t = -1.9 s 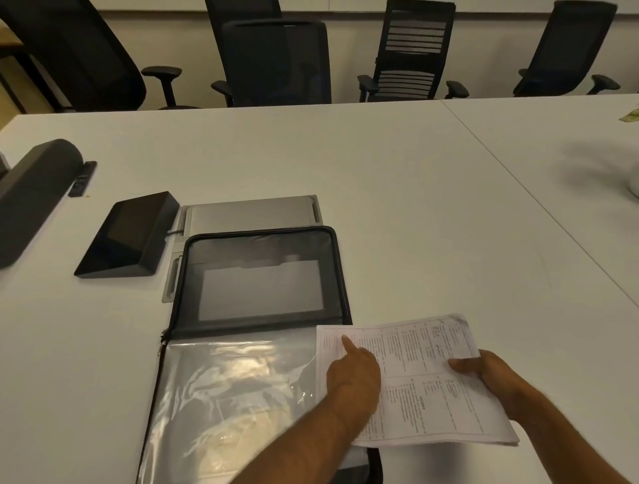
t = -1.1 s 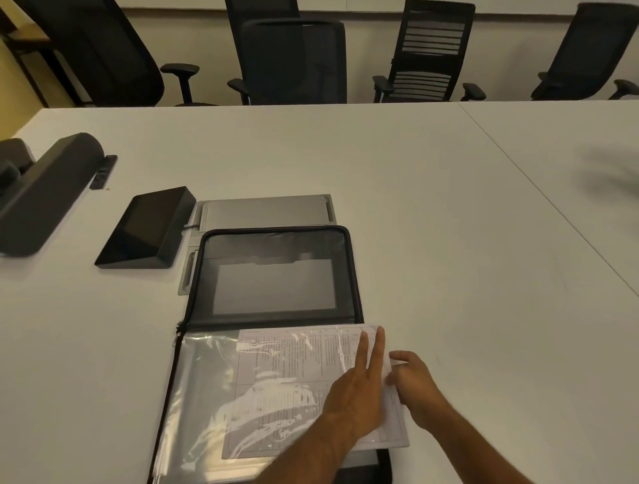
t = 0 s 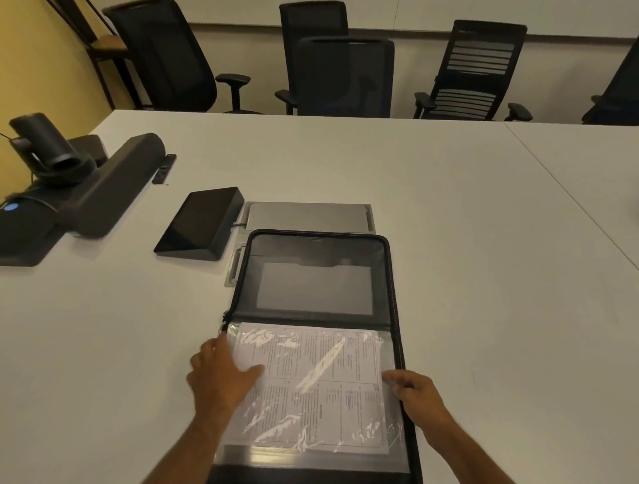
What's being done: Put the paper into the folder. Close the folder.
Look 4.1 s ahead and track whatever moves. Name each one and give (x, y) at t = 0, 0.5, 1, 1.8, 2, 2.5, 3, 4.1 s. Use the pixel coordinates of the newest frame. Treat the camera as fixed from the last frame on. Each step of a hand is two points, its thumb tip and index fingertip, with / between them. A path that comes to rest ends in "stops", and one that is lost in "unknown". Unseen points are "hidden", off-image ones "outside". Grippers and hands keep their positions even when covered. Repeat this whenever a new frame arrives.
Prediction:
navy zip-up document folder: (313, 354) (313, 354) (313, 354) (311, 331) (310, 328) (308, 329) (305, 363) (303, 413)
left hand: (265, 368)/(225, 342) (263, 380)/(221, 356) (262, 377)/(221, 355) (247, 282)/(237, 285) (243, 274)/(243, 286) (225, 258)/(232, 274) (206, 287)/(216, 303) (229, 409)/(217, 368)
right hand: (393, 385)/(381, 379) (400, 386)/(376, 375) (389, 384)/(372, 379) (396, 299)/(399, 298) (390, 294)/(390, 293) (404, 276)/(399, 284) (424, 304)/(410, 313) (382, 422)/(400, 396)

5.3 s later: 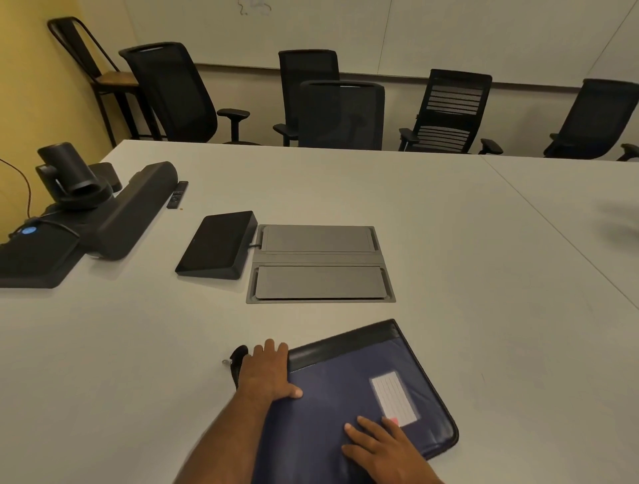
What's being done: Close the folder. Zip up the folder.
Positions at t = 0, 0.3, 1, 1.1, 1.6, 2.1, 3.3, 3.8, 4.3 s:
navy zip-up document folder: (341, 404) (337, 402) (352, 403) (352, 403) (356, 399) (357, 399) (359, 408) stops
left hand: (302, 392)/(284, 352) (298, 399)/(275, 368) (318, 427)/(282, 377) (320, 427)/(282, 378) (327, 430)/(288, 383) (328, 433)/(289, 386) outside outside outside
right hand: outside/(348, 473) (400, 462)/(368, 427) (386, 436)/(411, 402) (383, 438)/(411, 398) (385, 429)/(415, 385) (386, 430)/(415, 386) outside outside outside

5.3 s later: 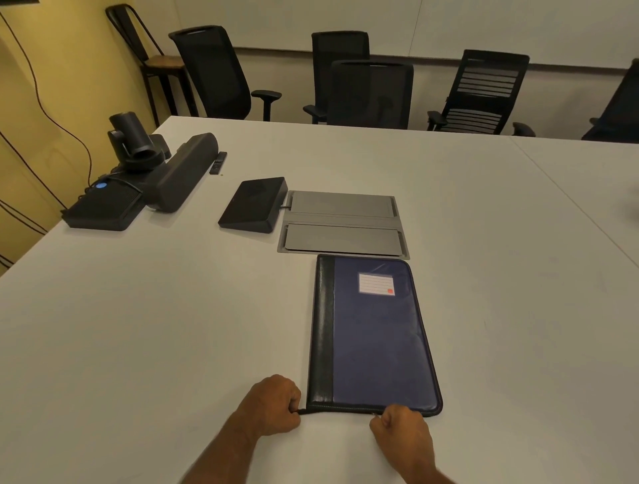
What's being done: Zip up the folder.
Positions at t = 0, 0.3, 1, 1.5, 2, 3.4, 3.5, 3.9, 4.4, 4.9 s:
left hand: (292, 414)/(290, 415) (293, 411)/(291, 411) (391, 408)/(393, 369) (416, 421)/(442, 388) (420, 417)/(444, 391) (398, 333)/(425, 316) (400, 332)/(426, 316) (413, 343)/(428, 318) (429, 320)/(423, 309) (424, 316)/(419, 312)
right hand: (378, 417)/(389, 431) (410, 420)/(420, 434) (433, 420)/(438, 424) (436, 408)/(436, 416) (442, 391)/(442, 393) (433, 352)/(439, 359) (433, 344)/(439, 352) (429, 317)/(431, 321) (432, 323)/(432, 323) (426, 335)/(426, 332)

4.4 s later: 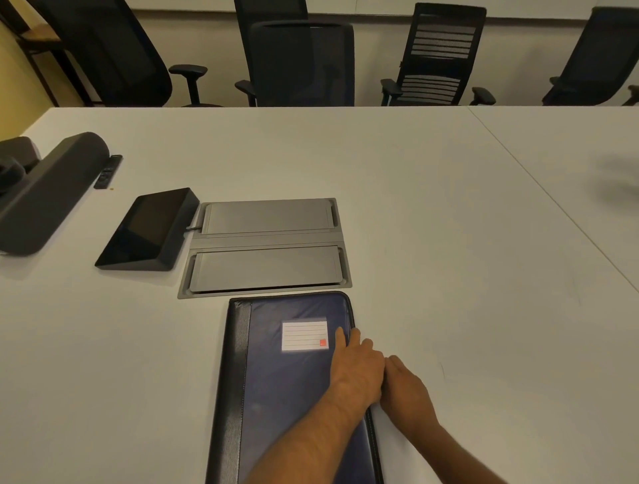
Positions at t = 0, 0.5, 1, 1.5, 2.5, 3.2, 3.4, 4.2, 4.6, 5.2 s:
navy zip-up document folder: (295, 394) (294, 394) (292, 392) (293, 386) stops
left hand: (373, 379)/(366, 360) (368, 371)/(362, 363) (360, 340)/(363, 325) (349, 298)/(350, 296) (341, 286)/(334, 289) (314, 285)/(310, 286) (296, 285)/(293, 288) (241, 290)/(236, 293) (236, 291)/(232, 298) (245, 300)/(231, 294)
right hand: (378, 380)/(378, 379) (367, 406)/(367, 402) (365, 409)/(367, 406) (364, 410)/(369, 406) (345, 313)/(346, 319) (349, 296)/(345, 307) (350, 295)/(346, 308) (350, 295)/(347, 307) (350, 295)/(347, 307) (347, 300)/(349, 297)

